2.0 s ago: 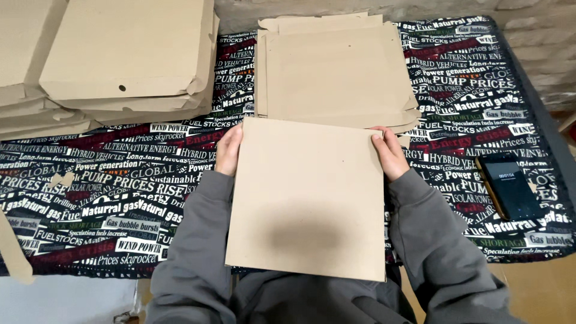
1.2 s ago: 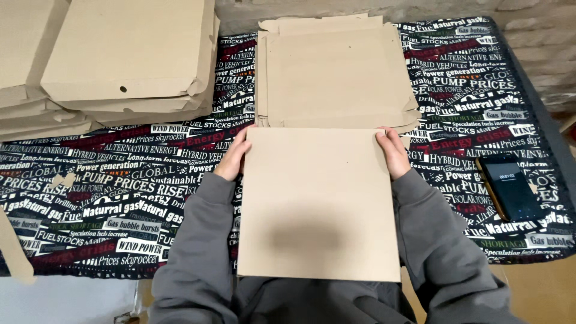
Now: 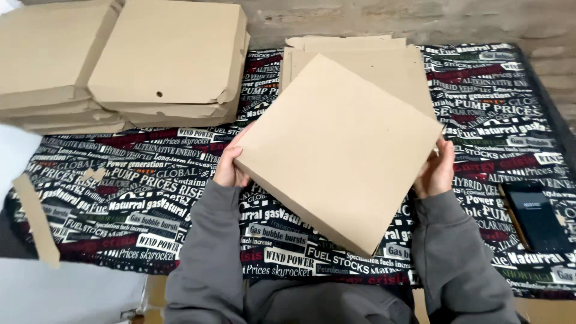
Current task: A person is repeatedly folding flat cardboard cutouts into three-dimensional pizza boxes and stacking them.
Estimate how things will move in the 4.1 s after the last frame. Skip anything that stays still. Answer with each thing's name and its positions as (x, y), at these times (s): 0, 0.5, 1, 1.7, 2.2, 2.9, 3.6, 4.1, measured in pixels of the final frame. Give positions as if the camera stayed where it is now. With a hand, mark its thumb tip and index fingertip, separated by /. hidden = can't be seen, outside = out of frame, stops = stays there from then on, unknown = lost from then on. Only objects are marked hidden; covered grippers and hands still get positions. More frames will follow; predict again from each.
closed cardboard pizza box: (340, 148) (66, 65) outside (13, 63) (86, 54) stops
cardboard pizza box lid cutout: (383, 72) (383, 72) (383, 72) (383, 72) (383, 72) (357, 111) (359, 118) (358, 119)
left hand: (244, 147)/(253, 123) (84, 120)/(49, 114) (67, 85)/(30, 99) (71, 75)/(58, 72) (277, 141)/(275, 124) (298, 149)/(302, 149) (303, 174)/(307, 166) (313, 176)/(312, 164)
right hand: (452, 139)/(436, 134) (415, 146)/(410, 143) (401, 152)/(396, 147) (392, 157)/(386, 154) (388, 160)/(384, 156) (377, 164)/(387, 142) (379, 163)/(385, 164) (365, 174)/(371, 172)

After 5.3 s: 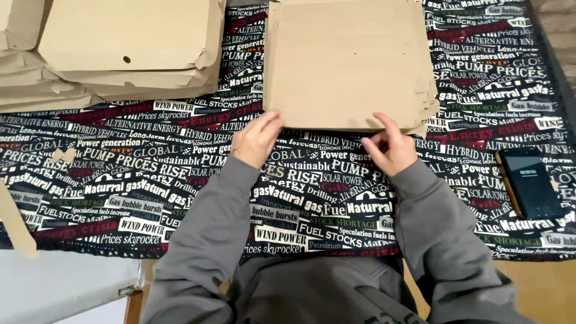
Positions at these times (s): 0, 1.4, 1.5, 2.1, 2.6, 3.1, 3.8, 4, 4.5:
cardboard pizza box lid cutout: (342, 70) (326, 91) (325, 89) (325, 91) (328, 94) (332, 85) (308, 84) (310, 83) (313, 86)
left hand: (283, 130)/(286, 126) (338, 175)/(335, 173) (339, 181)/(334, 175) (332, 164)/(325, 166) (340, 177)/(330, 164) (277, 147)/(276, 142) (326, 158)/(327, 143) (334, 157)/(332, 152) (325, 149)/(324, 135)
right hand: (363, 144)/(368, 118) (350, 150)/(357, 144) (349, 153)/(356, 147) (347, 152)/(345, 153) (340, 161)/(337, 157) (419, 121)/(425, 105) (375, 135)/(366, 124) (362, 138)/(359, 129) (356, 142)/(350, 133)

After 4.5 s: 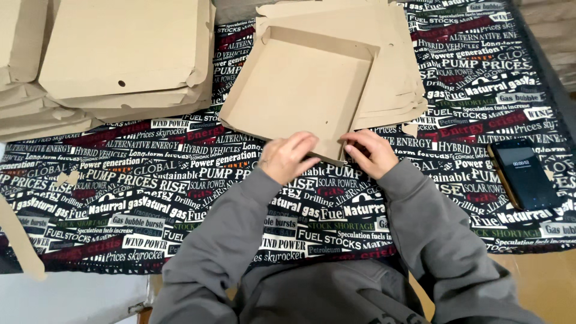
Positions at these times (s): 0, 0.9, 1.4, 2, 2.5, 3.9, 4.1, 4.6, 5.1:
cardboard pizza box lid cutout: (300, 95) (303, 94) (311, 93) (309, 82) (288, 36) (112, 34) stops
cardboard pizza box base cutout: (394, 70) (394, 70) (394, 70) (394, 70) (394, 70) (394, 70) (327, 65) (337, 63) (312, 92)
left hand: (316, 154)/(315, 141) (258, 145)/(246, 131) (268, 149)/(256, 142) (265, 138)/(254, 137) (248, 119)/(235, 124) (262, 88)/(252, 71) (284, 121)/(282, 106) (283, 111)/(284, 108) (231, 120)/(232, 120)
right hand: (346, 145)/(340, 137) (361, 135)/(367, 116) (384, 121)/(389, 105) (401, 114)/(409, 101) (429, 112)/(412, 98) (369, 128)/(372, 112) (365, 132)/(368, 118) (369, 133)/(379, 111) (368, 140)/(364, 126)

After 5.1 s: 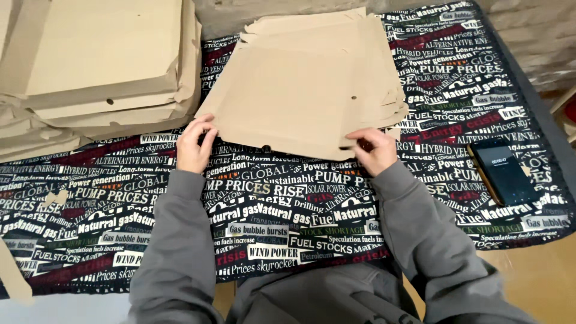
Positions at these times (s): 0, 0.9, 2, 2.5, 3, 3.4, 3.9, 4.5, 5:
cardboard pizza box base cutout: (292, 99) (284, 101) (292, 99) (300, 97) (294, 154) (297, 190) (297, 193) stops
left hand: (218, 131)/(219, 130) (322, 170)/(317, 169) (321, 166)/(314, 166) (290, 168)/(287, 164) (224, 206)/(223, 208) (215, 247)/(214, 245) (216, 246)/(214, 245) (215, 246)/(215, 245) (220, 244)/(220, 242)
right hand: (353, 144)/(349, 130) (329, 156)/(325, 155) (334, 151)/(334, 144) (338, 147)/(340, 131) (379, 122)/(385, 114) (373, 126)/(372, 133) (376, 120)/(359, 123) (379, 119)/(364, 119) (375, 119)/(357, 119)

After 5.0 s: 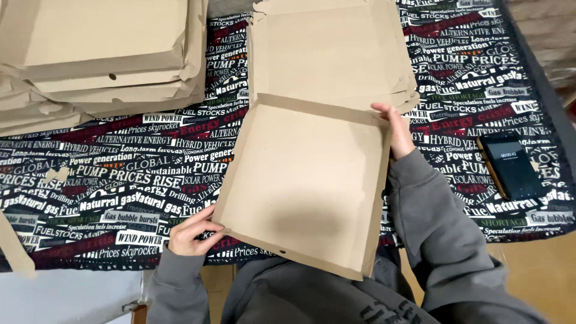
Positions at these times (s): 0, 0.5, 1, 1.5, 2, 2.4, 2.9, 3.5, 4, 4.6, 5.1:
cardboard pizza box lid cutout: (101, 27) (101, 27) (93, 12) outside (330, 11) (333, 45) (317, 77) (318, 84) (320, 84) (323, 76) (317, 86)
cardboard pizza box base cutout: (306, 182) (311, 85) (315, 134) (315, 134) (315, 134) (315, 134) (315, 134) (315, 134) (315, 134) hidden hidden
left hand: (223, 228)/(222, 226) (259, 153)/(255, 153) (205, 57)/(178, 27) (182, 18)/(170, 32) (176, 73)/(183, 52) (267, 117)/(251, 119) (257, 124)/(247, 133) (262, 139)/(254, 148) (259, 134)/(250, 145) (261, 139)/(252, 140) (258, 132)/(248, 129)
right hand: (385, 108)/(366, 107) (433, 98)/(423, 87) (393, 111)/(401, 97) (397, 109)/(405, 97) (420, 99)/(415, 76) (398, 100)/(396, 96) (377, 109)/(380, 113) (392, 111)/(388, 115) (387, 119)/(387, 121) (388, 144)/(382, 126) (381, 129)/(381, 115)

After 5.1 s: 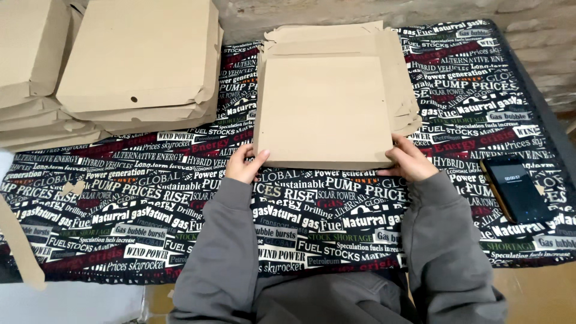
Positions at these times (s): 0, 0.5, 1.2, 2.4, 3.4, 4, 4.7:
cardboard pizza box lid cutout: (324, 110) (322, 107) (300, 155) (318, 133) (218, 56) (118, 40) (118, 40)
left hand: (267, 152)/(257, 148) (265, 161)/(256, 144) (212, 132)/(211, 123) (234, 135)/(229, 123) (134, 132)/(122, 113) (75, 89)/(24, 102) (270, 115)/(259, 96)
right hand: (385, 151)/(386, 137) (383, 138)/(384, 134) (367, 160)/(363, 153) (375, 143)/(376, 133) (379, 139)/(366, 131) (364, 151)/(357, 143) (358, 155)/(353, 146)

